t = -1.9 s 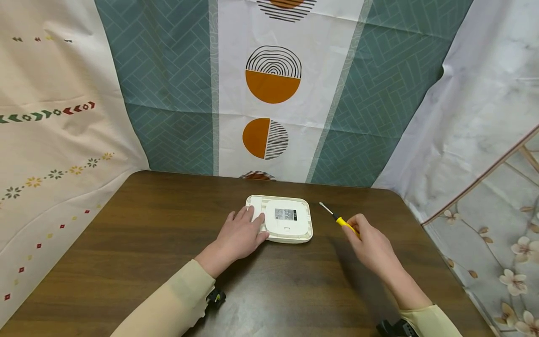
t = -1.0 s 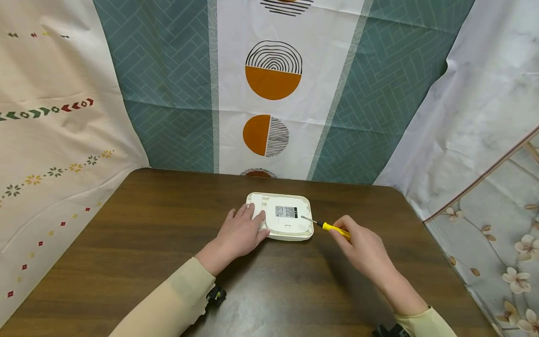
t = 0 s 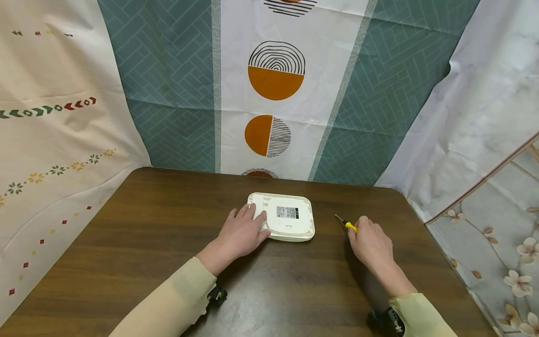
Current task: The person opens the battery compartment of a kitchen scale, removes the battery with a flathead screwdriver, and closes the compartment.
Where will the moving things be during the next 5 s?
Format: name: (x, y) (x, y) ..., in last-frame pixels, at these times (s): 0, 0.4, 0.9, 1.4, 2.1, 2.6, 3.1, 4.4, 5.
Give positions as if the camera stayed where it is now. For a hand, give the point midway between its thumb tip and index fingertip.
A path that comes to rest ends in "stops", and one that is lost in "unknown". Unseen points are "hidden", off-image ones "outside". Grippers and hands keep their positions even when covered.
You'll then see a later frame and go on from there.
right hand: (353, 232) (352, 239) (345, 231) (316, 219) (292, 224) (288, 222) (289, 225) stops

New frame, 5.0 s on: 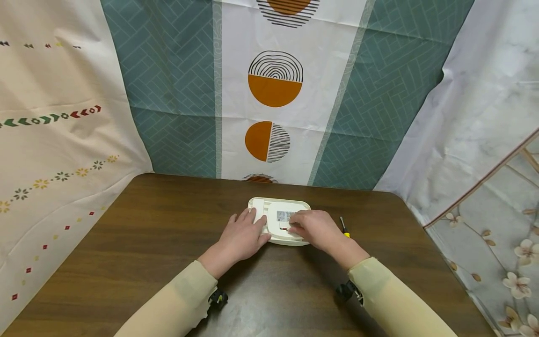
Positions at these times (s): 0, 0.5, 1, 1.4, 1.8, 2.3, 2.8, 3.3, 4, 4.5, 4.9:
small white battery cover: (286, 226) (287, 226) (288, 226) (291, 223) (302, 221) (330, 219) (350, 218) (361, 220) (367, 229) stops
right hand: (289, 230) (289, 231) (289, 231) (291, 226) (302, 224) (329, 222) (349, 222) (361, 225) (368, 233) (368, 232) (363, 227)

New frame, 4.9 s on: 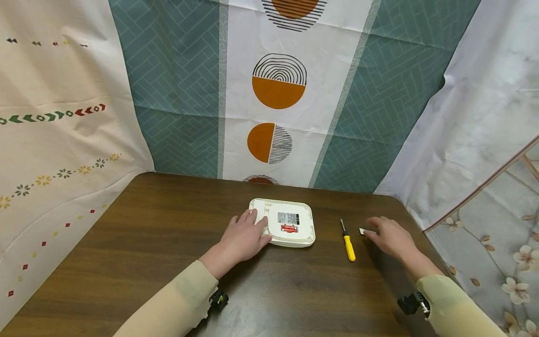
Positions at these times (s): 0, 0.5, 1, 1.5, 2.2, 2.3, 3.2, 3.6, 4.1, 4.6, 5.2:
yellow-handled flathead screwdriver: (347, 240) (347, 240) (347, 240) (347, 240) (349, 241) (349, 241) (350, 230) (346, 216) (331, 218) (325, 219) (325, 215)
right hand: (363, 230) (350, 232) (343, 236) (340, 240) (343, 243) (344, 243) (354, 235) (350, 222) (336, 221) (330, 223) (330, 218)

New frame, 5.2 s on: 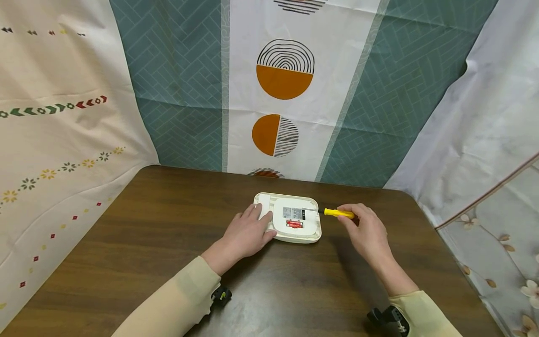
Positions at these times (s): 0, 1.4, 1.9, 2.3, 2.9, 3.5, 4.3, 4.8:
yellow-handled flathead screwdriver: (332, 213) (333, 206) (330, 208) (328, 211) (326, 215) stops
right hand: (337, 215) (337, 207) (334, 208) (331, 211) (327, 216) (319, 219) (323, 217) (324, 218)

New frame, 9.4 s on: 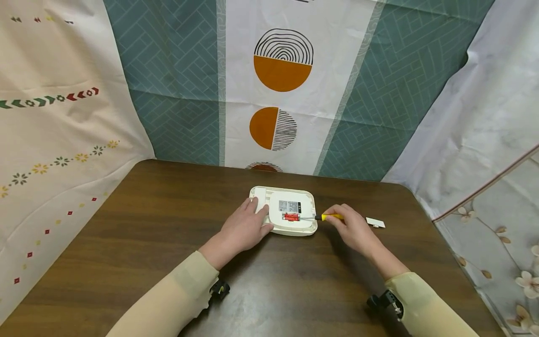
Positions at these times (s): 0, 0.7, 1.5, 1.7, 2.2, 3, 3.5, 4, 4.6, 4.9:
yellow-handled flathead screwdriver: (325, 217) (320, 214) (325, 216) (325, 216) (326, 216) (348, 219) (364, 226) (377, 236) (396, 249) (405, 251)
right hand: (323, 219) (319, 215) (323, 218) (323, 218) (323, 219) (345, 222) (362, 227) (376, 240) (396, 255) (406, 256)

